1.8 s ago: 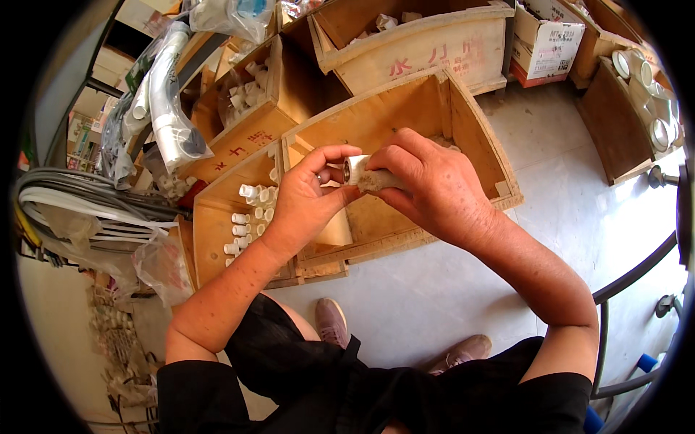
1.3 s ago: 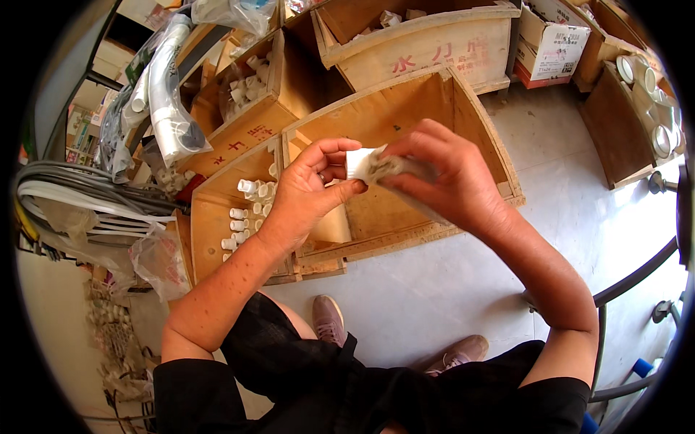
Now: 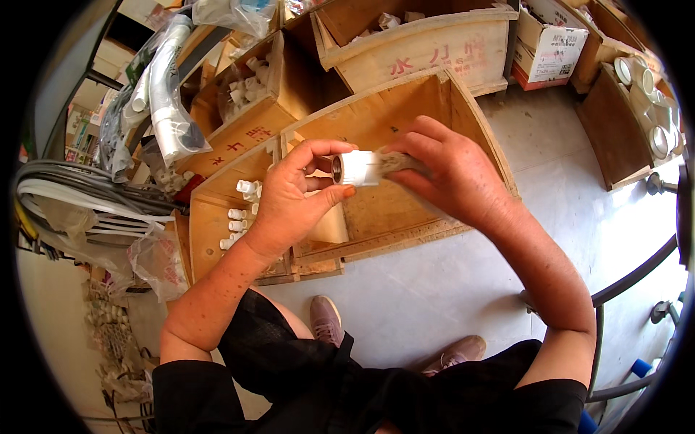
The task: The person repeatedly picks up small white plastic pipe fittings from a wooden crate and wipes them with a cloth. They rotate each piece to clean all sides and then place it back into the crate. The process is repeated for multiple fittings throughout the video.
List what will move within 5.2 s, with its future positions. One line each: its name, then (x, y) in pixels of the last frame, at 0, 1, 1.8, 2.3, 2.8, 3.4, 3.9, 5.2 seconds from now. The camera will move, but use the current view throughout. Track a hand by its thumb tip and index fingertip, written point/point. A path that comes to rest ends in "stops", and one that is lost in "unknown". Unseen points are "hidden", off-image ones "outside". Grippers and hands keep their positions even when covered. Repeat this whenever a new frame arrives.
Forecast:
white plastic pipe fitting: (355, 168) (359, 173) (360, 173) (353, 167) (351, 168) (366, 179) (362, 179) (346, 166)
beige wiping cloth: (401, 164) (417, 177) (417, 183) (418, 158) (421, 159) (426, 160) (425, 155) (406, 185)
left hand: (352, 190)/(350, 149) (352, 195)/(357, 151) (356, 197)/(360, 151) (351, 190)/(348, 148) (346, 191)/(344, 147) (360, 202)/(360, 160) (351, 202)/(355, 158) (326, 168)/(348, 147)
right hand: (399, 174)/(399, 152) (407, 159)/(408, 136) (402, 174)/(394, 151) (415, 165)/(412, 146) (415, 166)/(416, 148) (413, 154)/(415, 140) (416, 162)/(413, 144) (378, 156)/(386, 133)

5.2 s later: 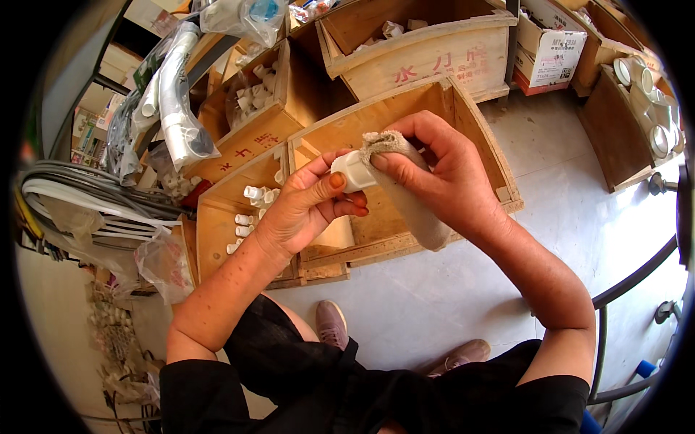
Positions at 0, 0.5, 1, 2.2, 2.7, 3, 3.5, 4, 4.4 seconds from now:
white plastic pipe fitting: (353, 171) (358, 171) (359, 173) (365, 181) (357, 180) (356, 178) (366, 190) (360, 186) (354, 181)
beige wiping cloth: (410, 190) (419, 171) (419, 173) (413, 192) (442, 183) (424, 175) (405, 163) (405, 176) (414, 173)
left hand: (334, 174)/(354, 153) (334, 172)/(360, 158) (333, 172)/(363, 160) (356, 187)/(358, 160) (360, 187)/(356, 153) (367, 198)/(357, 158) (373, 212)/(369, 169) (371, 211)/(367, 167) (363, 206)/(358, 163)
right hand: (384, 162)/(391, 140) (401, 171)/(402, 146) (399, 162)/(403, 138) (391, 160)/(388, 151) (419, 137)/(409, 139) (403, 157)/(406, 140) (391, 173)/(396, 149) (393, 188)/(397, 162) (403, 181)/(405, 157)

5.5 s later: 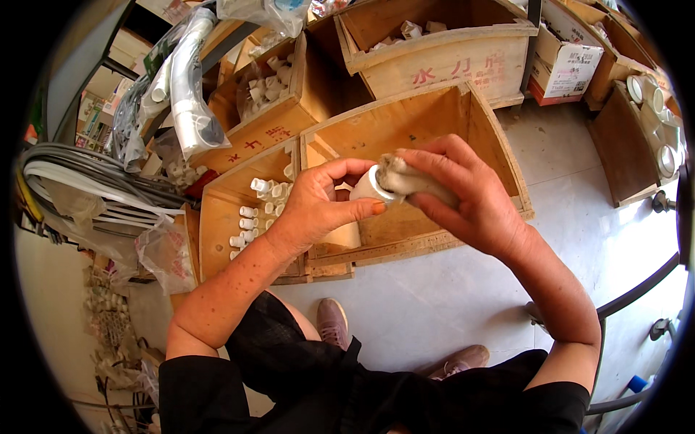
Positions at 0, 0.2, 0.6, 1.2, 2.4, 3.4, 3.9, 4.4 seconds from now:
white plastic pipe fitting: (370, 187) (361, 191) (358, 189) (351, 163) (254, 221) (269, 212) (270, 211) (273, 205)
beige wiping cloth: (413, 181) (396, 185) (390, 193) (454, 89) (437, 192) (445, 191) stops
left hand: (383, 209)/(382, 171) (379, 207)/(379, 167) (378, 209)/(378, 165) (355, 167)/(353, 146) (263, 227)/(256, 215) (275, 219)/(267, 207) (276, 219)/(268, 208) (280, 211)/(273, 203)
right hand: (416, 201)/(406, 155) (404, 205)/(391, 162) (401, 211)/(381, 171) (447, 110)/(439, 69) (442, 202)/(430, 178) (449, 201)/(439, 176) stops

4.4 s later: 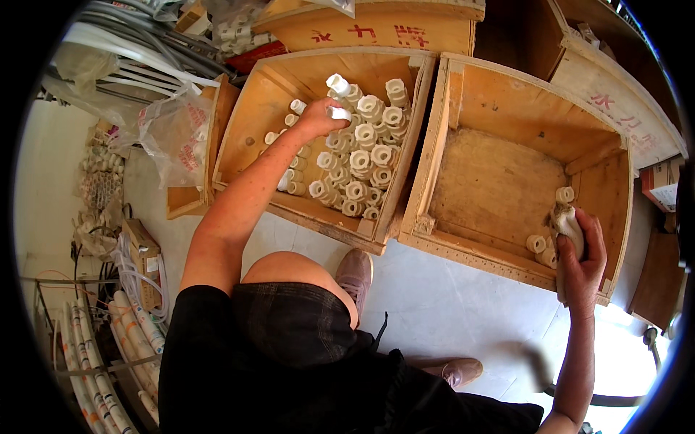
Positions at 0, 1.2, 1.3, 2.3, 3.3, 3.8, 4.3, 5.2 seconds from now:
white plastic pipe fitting: (340, 114) (335, 104) (326, 101) (368, 104) stops
white plastic pipe fitting: (535, 243) (535, 243) (535, 243) (535, 243) (535, 243) (534, 238) (575, 205) (582, 233)
beige wiping cloth: (568, 228) (568, 228) (568, 227) (565, 229) (608, 236) (607, 233) (603, 223) (596, 246)
left hand: (347, 125)/(339, 110) (343, 113)/(335, 102) (338, 110)/(330, 97) (372, 121)/(376, 83) (515, 228)/(532, 217) (526, 245)/(540, 235) (555, 218)/(559, 195) (547, 247)/(562, 194)
right hand: (563, 241)/(572, 213) (564, 242)/(572, 212) (563, 241)/(572, 212) (560, 239)/(568, 210) (614, 224)/(622, 206) (609, 225)/(620, 204) (604, 216)/(613, 198) (577, 258)/(609, 228)

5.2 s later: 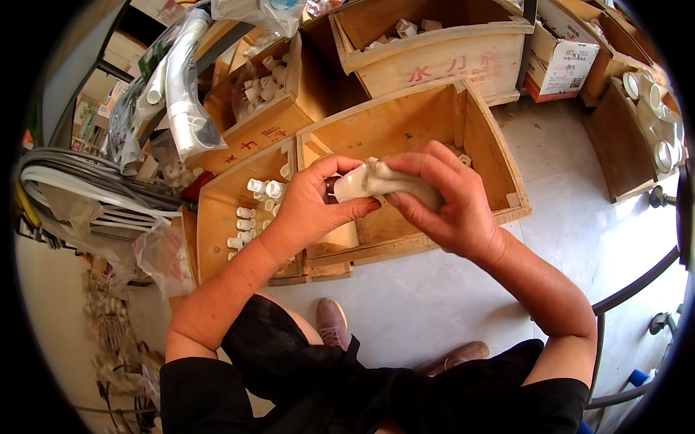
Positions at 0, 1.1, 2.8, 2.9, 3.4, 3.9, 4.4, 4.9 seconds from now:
white plastic pipe fitting: (351, 186) (348, 199) (344, 199) (345, 200) (349, 188) (354, 188) (356, 194) (357, 198)
beige wiping cloth: (400, 182) (393, 194) (391, 197) (389, 198) (418, 166) (382, 199) (376, 184) (383, 171)
left hand: (373, 210)/(369, 171) (363, 219)/(368, 182) (357, 222)/(364, 182) (356, 218)/(363, 181) (344, 186)/(359, 168) (356, 191)/(372, 177) (368, 202)/(371, 185) (369, 204)/(368, 188)
right hand: (398, 201)/(391, 164) (414, 201)/(395, 175) (406, 207)/(388, 179) (411, 199)/(394, 172) (421, 182)/(410, 148) (394, 210)/(382, 183) (392, 199)/(390, 184) (398, 195)/(399, 186)

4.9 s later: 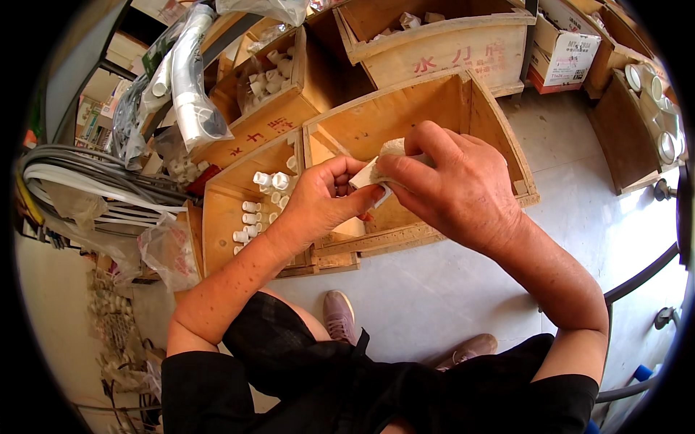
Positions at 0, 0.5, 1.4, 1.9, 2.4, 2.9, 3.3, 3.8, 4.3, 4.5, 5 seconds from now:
white plastic pipe fitting: (369, 181) (373, 180) (373, 180) (374, 186) (375, 181) (371, 181) (374, 168) (378, 163) (376, 165) stops
beige wiping cloth: (395, 155) (406, 145) (426, 139) (396, 155) (412, 146) (401, 182) (440, 176) (417, 182) (399, 187) (401, 185) (405, 174)
left hand: (380, 190)/(378, 174) (381, 194)/(377, 172) (376, 203)/(374, 165) (376, 207)/(377, 166) (373, 202)/(378, 162) (374, 200)/(383, 156) (368, 192)/(378, 148) (376, 186)/(376, 149) (381, 193)/(377, 150) stops
right hand: (410, 180)/(411, 170) (420, 174)/(417, 167) (434, 169)/(436, 165) (421, 182)/(415, 174) (428, 168)/(426, 163) (407, 197)/(399, 166) (422, 179)/(418, 154) (408, 197)/(404, 169) (399, 201)/(393, 172) (409, 192)/(403, 167) (410, 182)/(411, 154)

